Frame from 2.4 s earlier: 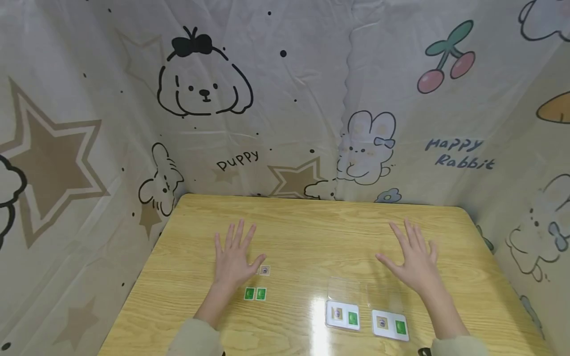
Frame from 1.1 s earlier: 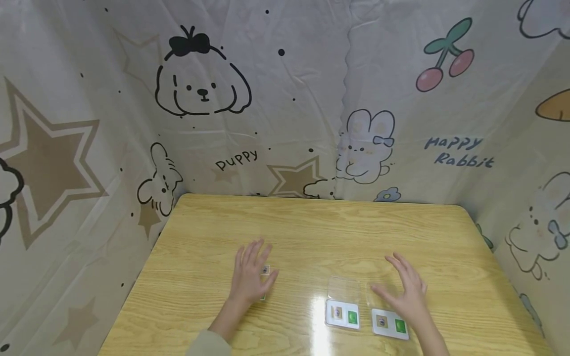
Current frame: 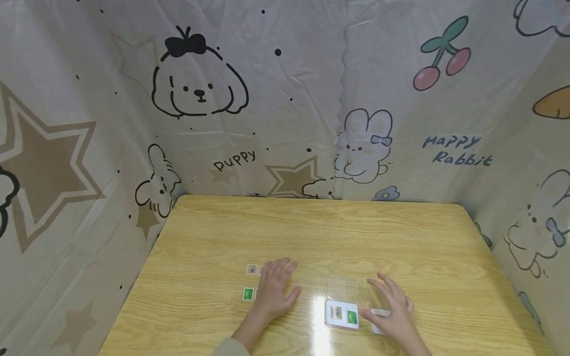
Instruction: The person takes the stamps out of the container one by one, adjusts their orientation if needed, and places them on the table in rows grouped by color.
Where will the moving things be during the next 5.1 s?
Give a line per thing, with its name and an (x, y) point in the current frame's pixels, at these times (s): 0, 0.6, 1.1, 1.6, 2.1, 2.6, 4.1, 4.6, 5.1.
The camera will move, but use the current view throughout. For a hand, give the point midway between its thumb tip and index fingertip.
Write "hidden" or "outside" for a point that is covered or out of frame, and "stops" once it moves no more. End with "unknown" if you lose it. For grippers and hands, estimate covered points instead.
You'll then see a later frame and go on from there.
left hand: (298, 272) (312, 284) (322, 293) (327, 298) (331, 300) (333, 303) stops
right hand: (361, 292) (355, 299) (350, 304) (348, 308) unknown

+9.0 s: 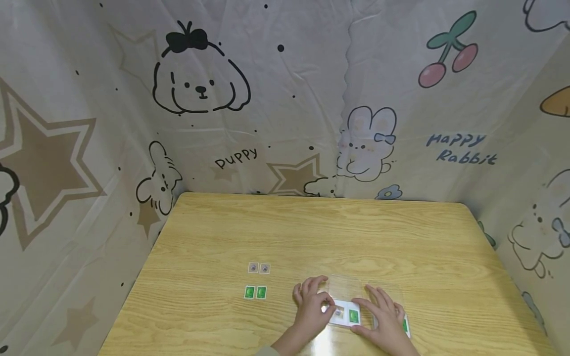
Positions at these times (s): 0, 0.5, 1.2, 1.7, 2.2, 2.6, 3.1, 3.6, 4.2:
brown postage stamp: (339, 312) (339, 309) (336, 307) (334, 306) (329, 304) (323, 302) (317, 296) (308, 292) (300, 286)
left hand: (332, 304) (333, 303) (330, 300) (328, 299) (324, 297) (319, 294) (313, 290) (304, 284) (296, 279)

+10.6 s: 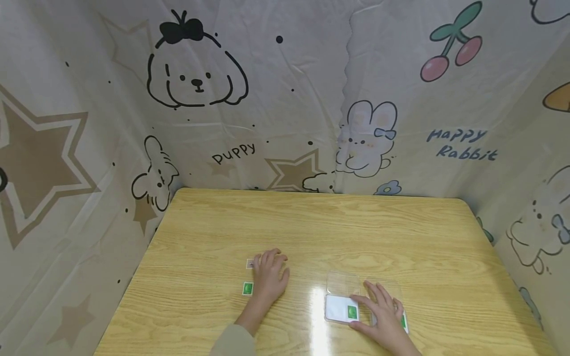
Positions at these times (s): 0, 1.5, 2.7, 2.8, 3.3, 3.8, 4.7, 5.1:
left hand: (287, 262) (331, 288) (350, 301) (349, 301) (349, 303) stops

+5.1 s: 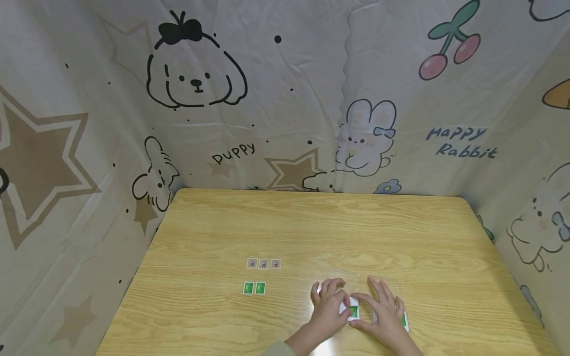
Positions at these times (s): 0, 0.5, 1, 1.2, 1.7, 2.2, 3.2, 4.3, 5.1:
green postage stamp: (354, 311) (354, 311) (353, 311) (353, 311) (353, 310) (351, 312) (342, 310) (315, 301) (295, 295)
left hand: (349, 306) (349, 304) (348, 303) (348, 304) (347, 302) (345, 305) (336, 303) (311, 294) (291, 289)

